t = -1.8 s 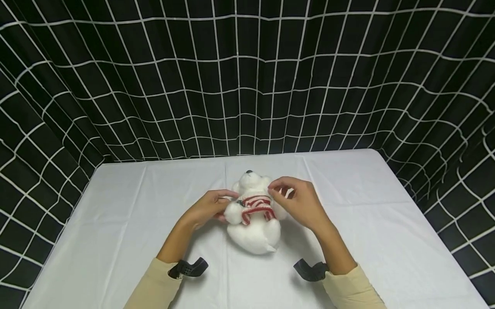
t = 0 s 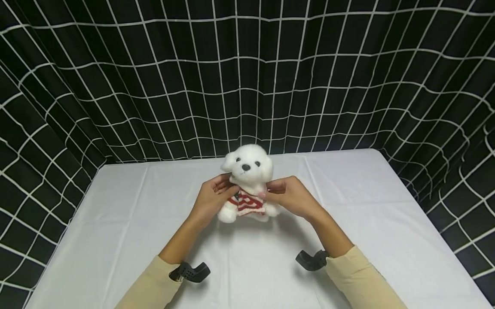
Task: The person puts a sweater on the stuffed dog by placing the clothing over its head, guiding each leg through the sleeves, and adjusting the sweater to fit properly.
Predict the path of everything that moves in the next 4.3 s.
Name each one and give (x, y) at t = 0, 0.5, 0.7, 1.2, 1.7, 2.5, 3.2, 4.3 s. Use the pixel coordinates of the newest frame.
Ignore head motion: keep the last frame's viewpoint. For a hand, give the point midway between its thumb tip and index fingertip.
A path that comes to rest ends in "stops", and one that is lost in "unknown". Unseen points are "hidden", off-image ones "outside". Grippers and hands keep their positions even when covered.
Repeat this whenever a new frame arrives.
white stuffed dog: (248, 185) (245, 207) (246, 212) (245, 216) stops
red and white striped sweater: (248, 203) (253, 230) (258, 234) (258, 238) (258, 239) (258, 239) (239, 192) (233, 193)
left hand: (248, 179) (250, 199) (251, 202) (251, 206) (250, 203) (250, 193) (246, 190) (241, 193)
right hand: (269, 190) (273, 200) (274, 205) (272, 205) (259, 206) (257, 202) (260, 204) (251, 198)

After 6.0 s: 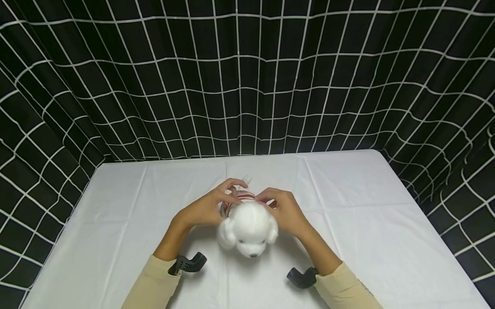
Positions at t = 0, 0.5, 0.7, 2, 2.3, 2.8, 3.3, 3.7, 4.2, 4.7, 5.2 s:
red and white striped sweater: (241, 198) (242, 200) (244, 199) (241, 194) (248, 194) (253, 199) (257, 199) (259, 201) (243, 195) (243, 198) hidden
left hand: (254, 213) (253, 214) (254, 214) (271, 227) (267, 220) (258, 218) (265, 215) (263, 211) (228, 190) (239, 215) (245, 218)
right hand: (265, 199) (266, 195) (267, 193) (265, 194) (265, 194) (272, 194) (271, 200) (273, 199) (274, 201) (266, 210) (259, 216)

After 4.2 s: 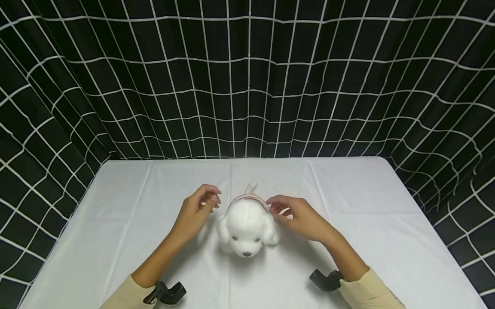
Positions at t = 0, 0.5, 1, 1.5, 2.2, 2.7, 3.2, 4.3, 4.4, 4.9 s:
white stuffed dog: (247, 225) (247, 229) (248, 219) (248, 201) (251, 208) stops
red and white striped sweater: (248, 197) (248, 200) hidden hidden hidden hidden hidden (237, 188) stops
left hand: (233, 192) (243, 218) (250, 221) (253, 210) (243, 199) (243, 202) (241, 207) (238, 200) (238, 201) (238, 205)
right hand: (280, 204) (272, 213) (264, 219) (277, 207) (272, 205) (266, 195) (267, 194) (269, 195) (273, 193) (284, 199)

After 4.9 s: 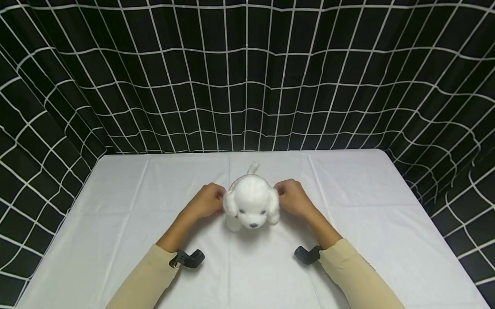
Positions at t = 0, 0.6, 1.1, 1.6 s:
red and white striped sweater: (235, 183) (248, 177) (243, 178) hidden
left hand: (237, 199) (243, 197) (250, 202) unknown
right hand: (282, 193) (277, 193) (270, 198) unknown

